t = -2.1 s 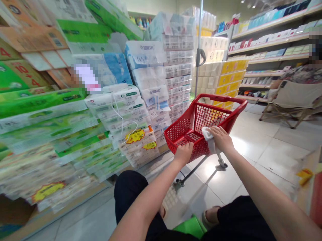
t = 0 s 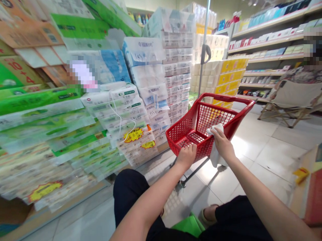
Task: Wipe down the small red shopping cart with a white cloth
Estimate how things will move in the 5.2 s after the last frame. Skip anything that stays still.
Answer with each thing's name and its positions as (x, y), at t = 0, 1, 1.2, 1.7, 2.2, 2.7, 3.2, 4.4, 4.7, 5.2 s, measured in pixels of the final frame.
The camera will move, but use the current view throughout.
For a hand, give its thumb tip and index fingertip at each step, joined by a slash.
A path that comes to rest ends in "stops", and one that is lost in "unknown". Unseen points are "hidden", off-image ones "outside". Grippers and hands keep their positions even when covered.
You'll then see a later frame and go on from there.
white cloth: (216, 143) (216, 149) (206, 155) (211, 150) (205, 154) (200, 161) (212, 164) (212, 160) (208, 160) (208, 161)
left hand: (194, 150)/(194, 146) (194, 151)/(195, 146) (195, 151)/(196, 146) (187, 151)/(185, 146) (189, 153)/(186, 147) (192, 152)/(190, 145) (202, 155)/(199, 147) (196, 151)/(193, 146) (194, 150)/(193, 144) (194, 147)/(196, 143)
right hand: (214, 139)/(210, 130) (216, 144)/(209, 133) (207, 154)/(199, 141) (212, 144)/(204, 132) (209, 152)/(198, 139) (202, 162)/(192, 148) (211, 161)/(204, 146) (212, 164)/(204, 147) (208, 161)/(198, 145) (204, 160)/(197, 144)

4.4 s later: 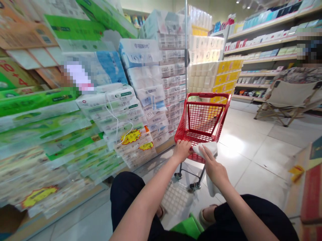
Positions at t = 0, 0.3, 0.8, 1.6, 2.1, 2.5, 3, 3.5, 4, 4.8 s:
left hand: (194, 151)/(190, 146) (192, 150)/(190, 144) (192, 147)/(194, 143) (193, 148)/(194, 143) (194, 148)/(195, 141) (198, 154)/(196, 142) (191, 153)/(194, 147) (188, 149)/(189, 147) (193, 155)/(192, 148) (189, 155)/(196, 146)
right hand: (210, 164)/(201, 147) (205, 162)/(196, 146) (202, 161)/(194, 145) (206, 163)/(198, 147) (203, 161)/(197, 145) (216, 168)/(210, 150) (212, 165)/(204, 149) (201, 164)/(195, 147) (213, 170)/(209, 151) (201, 166)/(196, 148)

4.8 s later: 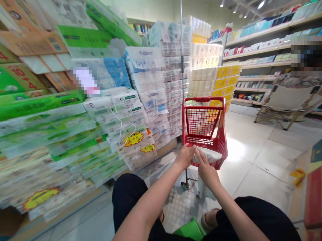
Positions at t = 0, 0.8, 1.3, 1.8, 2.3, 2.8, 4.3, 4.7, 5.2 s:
white cloth: (206, 165) (195, 156) (194, 163) (189, 163) (192, 159) (185, 145) (185, 152) (183, 150) (196, 153)
left hand: (191, 157)/(197, 148) (196, 157)/(192, 146) (182, 146)/(187, 141) (182, 141)/(181, 139) (192, 149)/(192, 146) (192, 156)/(196, 150) (197, 159)/(198, 157) (188, 157)/(187, 156) (204, 160)/(202, 158)
right hand: (203, 168)/(198, 150) (194, 158)/(204, 141) (205, 154)/(208, 140) (199, 163)/(193, 158) (200, 156)/(195, 149) (209, 158)/(212, 160) (201, 161)/(202, 159) (201, 163)/(204, 161) (207, 163)/(209, 159)

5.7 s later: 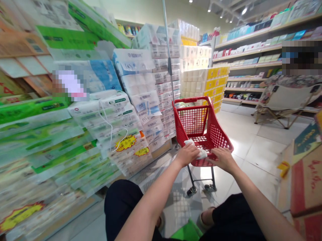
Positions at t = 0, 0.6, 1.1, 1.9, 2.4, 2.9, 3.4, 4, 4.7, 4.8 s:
small red shopping cart: (199, 133) (202, 131) (205, 132) (199, 133) (201, 133) (195, 135) (187, 136) stops
white cloth: (196, 150) (201, 148) (200, 144) (211, 150) (199, 141) (204, 145) (201, 146) (203, 148) (193, 141) (190, 140)
left hand: (200, 156)/(199, 154) (205, 154)/(206, 152) (203, 148)/(204, 146) (219, 160)/(219, 154) (204, 146)/(204, 143) (211, 150)/(210, 146) (204, 150)/(205, 147) (202, 152)/(211, 148) (190, 147)/(200, 141) (189, 147)/(198, 140)
right hand: (207, 159)/(213, 157) (210, 157)/(213, 154) (215, 158)/(218, 157) (217, 158)/(221, 156) (216, 159)/(224, 157) (217, 157)/(221, 157) (212, 156)/(218, 157) stops

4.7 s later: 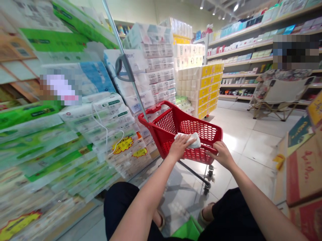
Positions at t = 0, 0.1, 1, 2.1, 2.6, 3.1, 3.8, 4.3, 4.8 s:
white cloth: (189, 140) (186, 139) (204, 147) (182, 138) (177, 137) (186, 138) (186, 139) (180, 136) (163, 130)
left hand: (187, 146)/(196, 139) (185, 146)/(193, 138) (202, 154)/(214, 149) (180, 147)/(189, 138) (174, 146)/(183, 137) (186, 151)/(193, 138) (188, 154)/(193, 140) (181, 150)/(184, 136) (166, 143)/(168, 129)
right hand: (208, 151)/(214, 152) (208, 151)/(213, 152) (210, 152)/(209, 148) (204, 150)/(204, 145) (207, 149)/(209, 145) (199, 146)/(200, 139) (198, 149)/(199, 141) (201, 148)/(202, 140) (201, 149)/(201, 140)

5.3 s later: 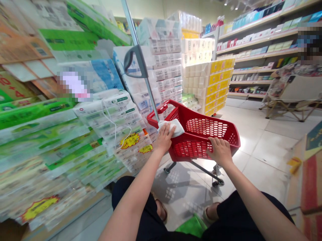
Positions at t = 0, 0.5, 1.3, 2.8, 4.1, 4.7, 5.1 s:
white cloth: (172, 128) (183, 133) (178, 132) (179, 132) (186, 136) (207, 140) (196, 139)
left hand: (168, 140)/(176, 127) (177, 145)/(187, 133) (179, 148)/(182, 133) (178, 142)/(181, 129) (177, 139)/(181, 126) (178, 142)/(182, 128) (179, 144)/(183, 129)
right hand: (210, 148)/(209, 139) (212, 149)/(212, 140) (205, 149)/(206, 139) (202, 150)/(202, 138) (179, 144)/(181, 130) (198, 145)/(199, 135) (189, 147)/(189, 134)

